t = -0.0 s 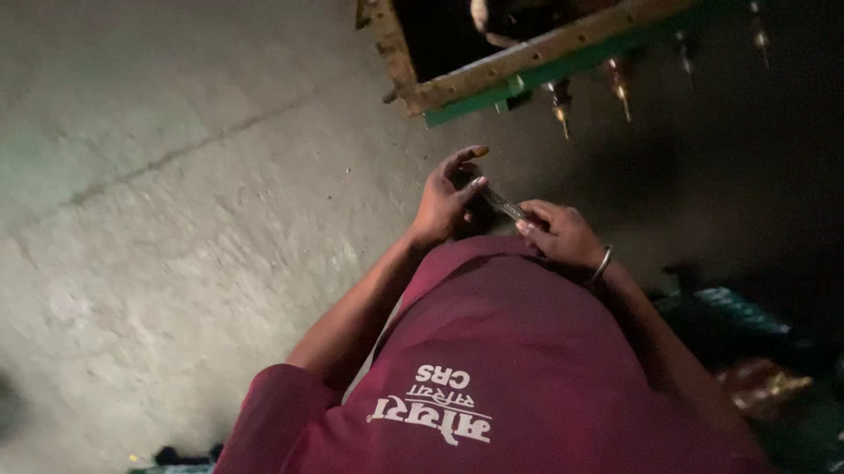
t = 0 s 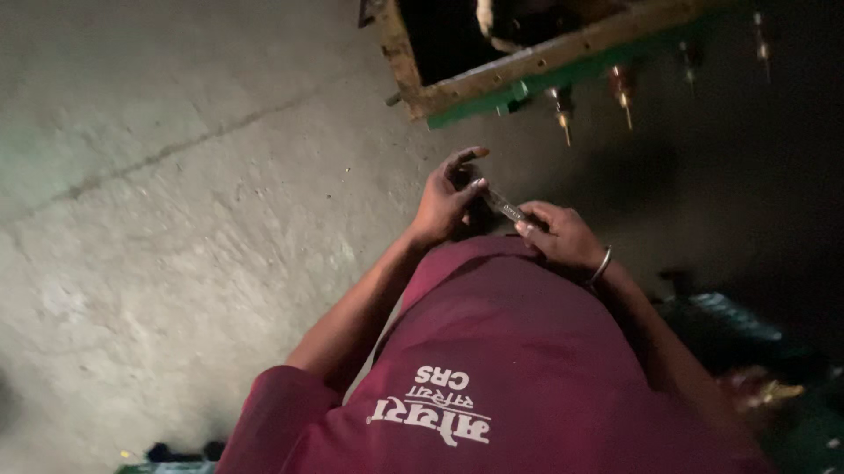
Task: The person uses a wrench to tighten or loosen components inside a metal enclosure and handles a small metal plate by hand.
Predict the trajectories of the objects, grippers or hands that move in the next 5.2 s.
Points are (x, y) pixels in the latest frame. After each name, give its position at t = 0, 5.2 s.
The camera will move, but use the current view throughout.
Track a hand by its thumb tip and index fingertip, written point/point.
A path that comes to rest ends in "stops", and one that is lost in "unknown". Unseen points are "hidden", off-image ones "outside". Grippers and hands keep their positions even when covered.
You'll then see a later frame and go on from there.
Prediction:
steel open-ended wrench: (502, 205) outside
left hand: (483, 182)/(483, 152) outside
right hand: (519, 229)/(513, 216) outside

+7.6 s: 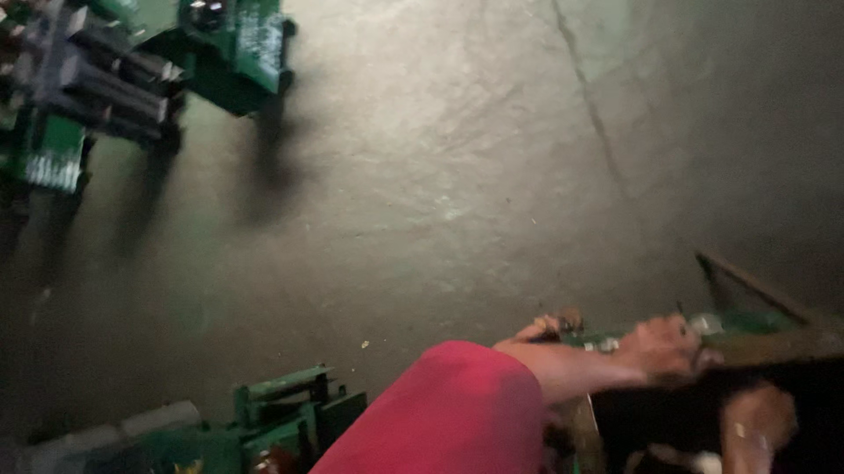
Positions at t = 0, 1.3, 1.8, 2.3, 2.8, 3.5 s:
steel open-ended wrench: (655, 336) (370, 83) (372, 80) (369, 79) (367, 82) (371, 76)
left hand: (701, 363)/(687, 337) (406, 82)/(387, 91) (406, 81)/(383, 83) (407, 83)/(391, 79) (405, 82)/(385, 86) (405, 78)/(384, 80)
right hand: (747, 387)/(753, 391) (466, 59)/(475, 49) (459, 63)/(463, 46) (442, 66)/(444, 53) (452, 66)/(453, 37) (451, 66)/(450, 50)

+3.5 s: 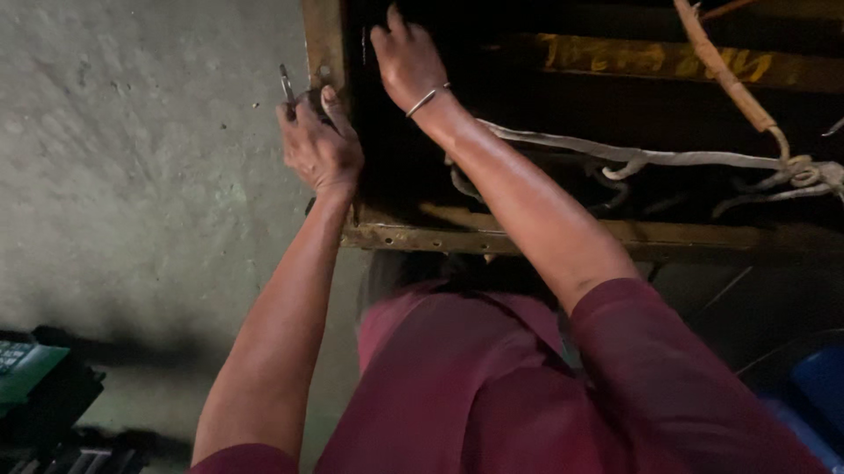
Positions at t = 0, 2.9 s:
left hand: (323, 89)/(308, 95) (337, 116)/(325, 120)

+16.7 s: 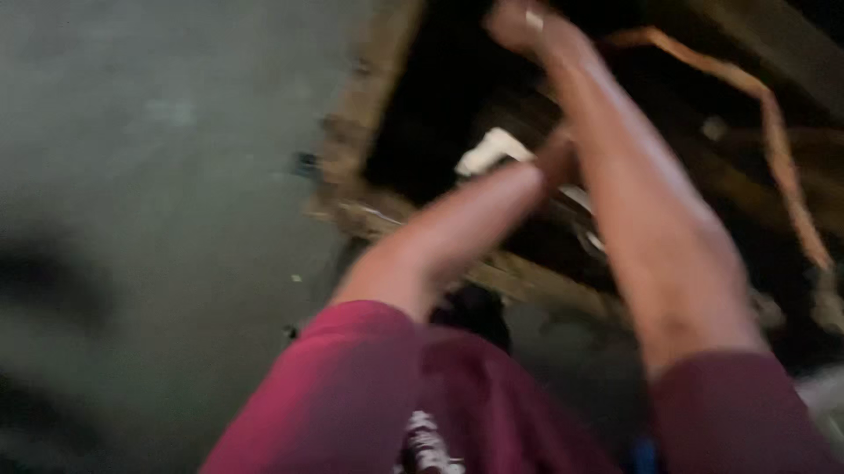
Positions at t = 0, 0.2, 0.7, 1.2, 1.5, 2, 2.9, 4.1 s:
left hand: (592, 157)/(591, 151) (588, 156)/(585, 149) (539, 151)/(544, 136) (514, 14)/(500, 16) (507, 6)/(499, 6) (503, 9)/(499, 9) (461, 24)/(453, 28) (468, 27)/(468, 26)

